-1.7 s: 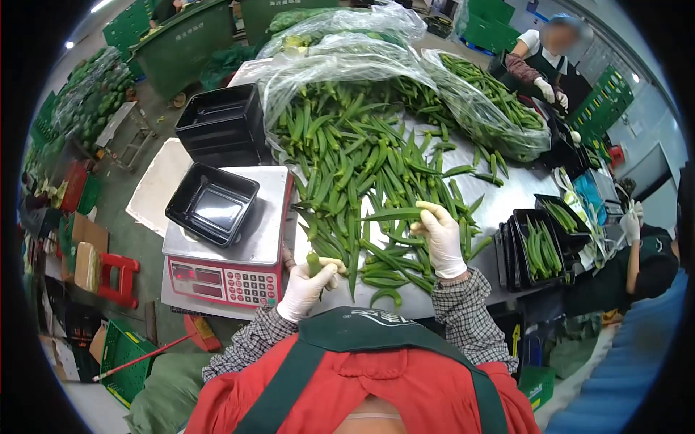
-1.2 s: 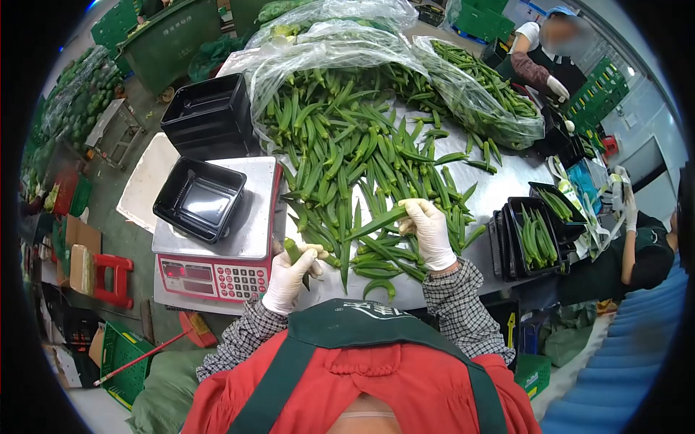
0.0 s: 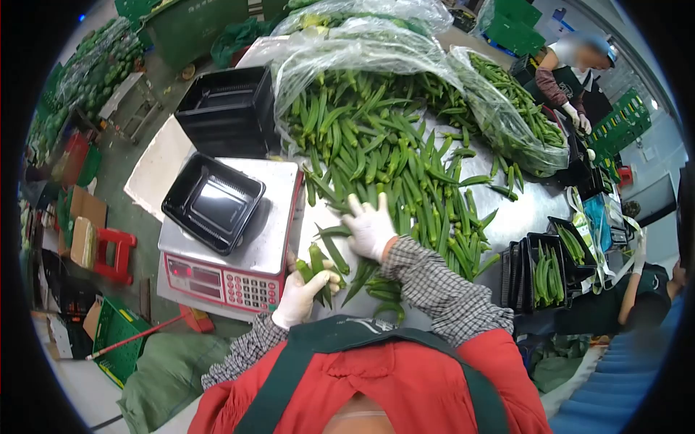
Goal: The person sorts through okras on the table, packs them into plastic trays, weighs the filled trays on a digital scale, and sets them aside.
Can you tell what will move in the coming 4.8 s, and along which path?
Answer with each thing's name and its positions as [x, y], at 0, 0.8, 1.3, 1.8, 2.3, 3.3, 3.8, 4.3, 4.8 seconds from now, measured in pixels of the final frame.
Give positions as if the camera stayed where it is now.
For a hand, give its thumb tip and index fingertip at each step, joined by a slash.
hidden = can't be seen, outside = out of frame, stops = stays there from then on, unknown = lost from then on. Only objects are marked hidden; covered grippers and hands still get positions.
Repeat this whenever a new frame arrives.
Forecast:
bunch of okra: [316, 273] [304, 281] [306, 277] [311, 274] [328, 280] [363, 289] [367, 286] [364, 286] [358, 280]
okra pod: hidden hidden hidden hidden hidden [462, 252] [475, 272] [461, 272] hidden
left hand: [324, 274]/[329, 265] [313, 280]/[315, 269] [318, 277]/[319, 267] [321, 273]/[324, 264] [336, 281]/[341, 271] [369, 283]/[380, 279] [370, 280]/[381, 279] [369, 279]/[380, 278] [362, 271]/[374, 271]
right hand: [354, 235]/[350, 219] [341, 262]/[337, 244] [310, 203]/[308, 182] [349, 197]/[350, 187] [382, 219]/[379, 210] [479, 239]/[468, 233] [492, 255]/[483, 254] [480, 255]/[469, 257] [477, 312]/[480, 305]

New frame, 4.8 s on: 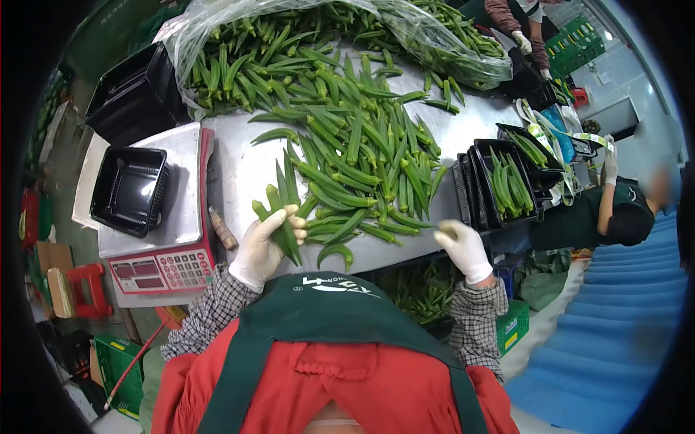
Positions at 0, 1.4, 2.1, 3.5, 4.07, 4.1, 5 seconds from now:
bunch of okra: [278, 224] [245, 227] [255, 219] [249, 206] [250, 210] [249, 210] [143, 187]
okra pod: hidden [303, 153] [304, 185] hidden hidden hidden hidden
long okra pod: hidden hidden hidden [319, 130] [309, 169] [307, 170] hidden
left hand: [279, 212]/[295, 209] [251, 224]/[255, 209] [254, 211]/[266, 198] [249, 202]/[258, 187] [242, 200]/[264, 185] [242, 199]/[265, 184] [136, 208]/[128, 168]
right hand: [432, 234]/[435, 226] [307, 157]/[310, 147] [307, 154]/[284, 167] [332, 154]/[325, 145] [329, 133]/[316, 131] [325, 136]/[312, 135] [286, 201]/[286, 180]

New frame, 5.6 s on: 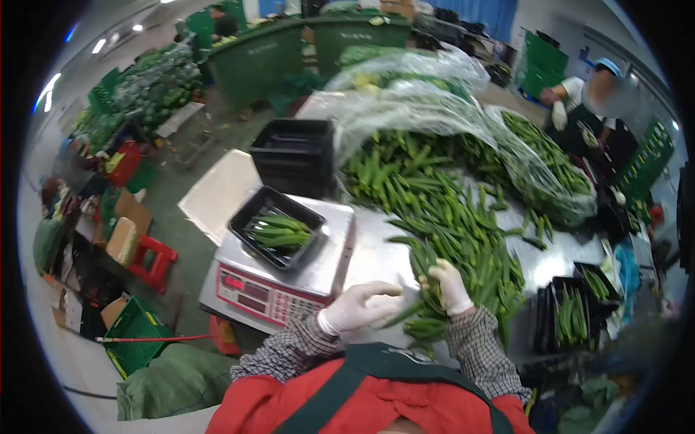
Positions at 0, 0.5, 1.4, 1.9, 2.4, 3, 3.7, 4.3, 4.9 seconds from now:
bunch of okra: [427, 277] [453, 279] [406, 305] [378, 294] [381, 293] [381, 297] [395, 296] [356, 285] [358, 289]
curved okra pod: hidden hidden hidden hidden hidden hidden hidden [408, 267] [364, 275]
left hand: [391, 310]/[398, 291] [405, 311]/[411, 307] [400, 286]/[420, 283] [383, 287]/[391, 283] [395, 295]/[400, 286] [383, 293]/[391, 287] [396, 297]/[407, 288] [362, 286]/[368, 275] [364, 289]/[369, 282]
right hand: [431, 272]/[425, 264] [469, 276]/[455, 270] [427, 319]/[429, 308] [449, 311]/[451, 304] [447, 311]/[442, 315] [446, 292]/[442, 286] [422, 286]/[414, 278] [423, 279]/[418, 279] [402, 316]/[398, 312]

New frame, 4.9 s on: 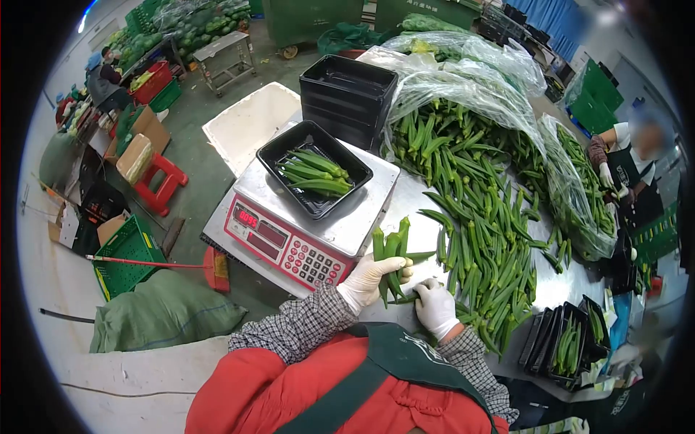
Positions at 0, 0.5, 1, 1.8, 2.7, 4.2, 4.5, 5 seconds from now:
black plastic tray: [314, 169] [314, 169] [314, 169] [314, 169] [314, 169] [314, 169] [314, 169] [390, 223]
bunch of okra: [316, 174] [316, 174] [316, 174] [316, 174] [316, 174] [316, 174] [316, 174] [392, 224]
bunch of okra: [390, 258] [404, 279] [389, 256] [333, 131] [314, 178] [314, 178] [314, 178] [388, 233]
curved okra pod: [418, 256] [418, 256] [414, 237] hidden hidden hidden hidden hidden
okra pod: hidden hidden hidden hidden hidden [307, 152] [269, 118] [326, 186]
left hand: [399, 261]/[404, 253] [410, 281]/[419, 272] [393, 264]/[405, 254] [326, 163]/[332, 123] [302, 159]/[309, 128] [312, 162]/[307, 154] [282, 132]/[272, 127] [338, 203]/[340, 195]
right hand: [420, 298]/[418, 292] [425, 285]/[421, 271] [422, 244]/[422, 237] [453, 277]/[462, 249] [469, 291]/[474, 277] [464, 301]/[469, 289] [465, 303]/[470, 292] [436, 255]/[428, 244]

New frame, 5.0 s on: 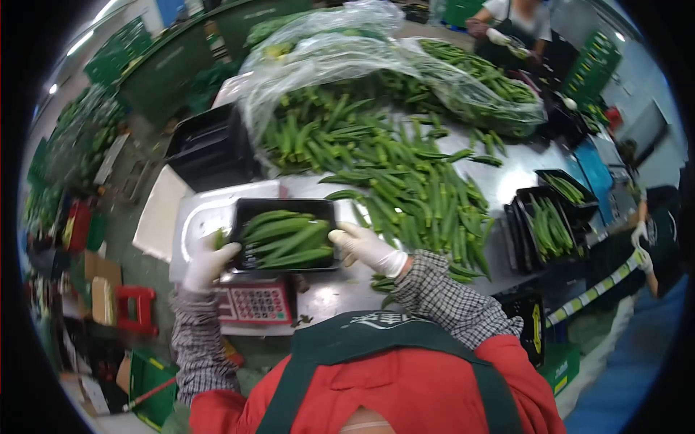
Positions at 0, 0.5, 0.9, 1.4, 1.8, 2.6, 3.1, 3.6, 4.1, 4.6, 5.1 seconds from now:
black plastic tray: [285, 234] [351, 243] [365, 245] [375, 258] [376, 255] [374, 254] [395, 253] [564, 195] [611, 245] [586, 240] [591, 229]
bunch of okra: [285, 234] [350, 242] [364, 247] [372, 257] [375, 253] [377, 253] [400, 252] [570, 195] [613, 245] [591, 235] hidden
bunch of okra: [289, 243] [362, 252] [376, 256] [378, 265] [381, 262] [382, 261] [403, 260] [570, 203] [613, 250] [591, 239] hidden
okra pod: [218, 239] [288, 248] [303, 246] [329, 256] [343, 248] hidden hidden hidden hidden hidden hidden
left hand: [234, 246]/[234, 238] [306, 253]/[305, 254] [319, 249]/[319, 250] [338, 261]/[335, 260] [348, 256]/[346, 238] [287, 240]/[291, 228] [288, 250]/[297, 240] [304, 243]/[312, 236] [320, 243]/[325, 237] [353, 238]/[358, 234] [369, 241]/[373, 236]
right hand: [333, 237]/[329, 229] [409, 246]/[402, 232] [422, 249]/[413, 241] [395, 255]/[397, 244] [407, 245]/[409, 240] [482, 280]/[483, 276] [429, 262]/[436, 270] [574, 237]/[567, 236] [610, 266]/[604, 268] [587, 254]/[584, 257] [605, 203]/[611, 206]

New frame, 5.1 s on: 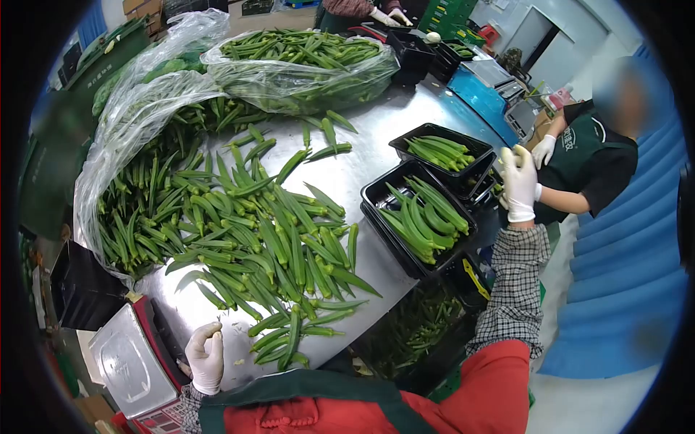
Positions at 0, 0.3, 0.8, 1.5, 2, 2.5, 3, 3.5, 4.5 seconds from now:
black tray of okra: [441, 153] [442, 154] [451, 158] [465, 154] [518, 161] [479, 161] [499, 167] [499, 167] hidden
stack of black trays with okra: [419, 218] [419, 218] [419, 218] [419, 218] [419, 218] [419, 218] [419, 218] [434, 198] [455, 148]
left hand: [217, 337]/[217, 330] [221, 344]/[220, 337] [225, 349]/[224, 342] [231, 342]/[230, 336] [239, 336]/[239, 330] [251, 334]/[252, 327] [244, 342]/[246, 333] [224, 346]/[224, 337] [139, 318]/[132, 305]
right hand: [503, 151]/[513, 149] [478, 160]/[497, 157] [485, 173]/[487, 177] [500, 169]/[499, 170] [533, 187]/[532, 187] [500, 176]/[502, 188] [378, 280]/[366, 266] [415, 226]/[399, 225] [423, 178]/[419, 189]

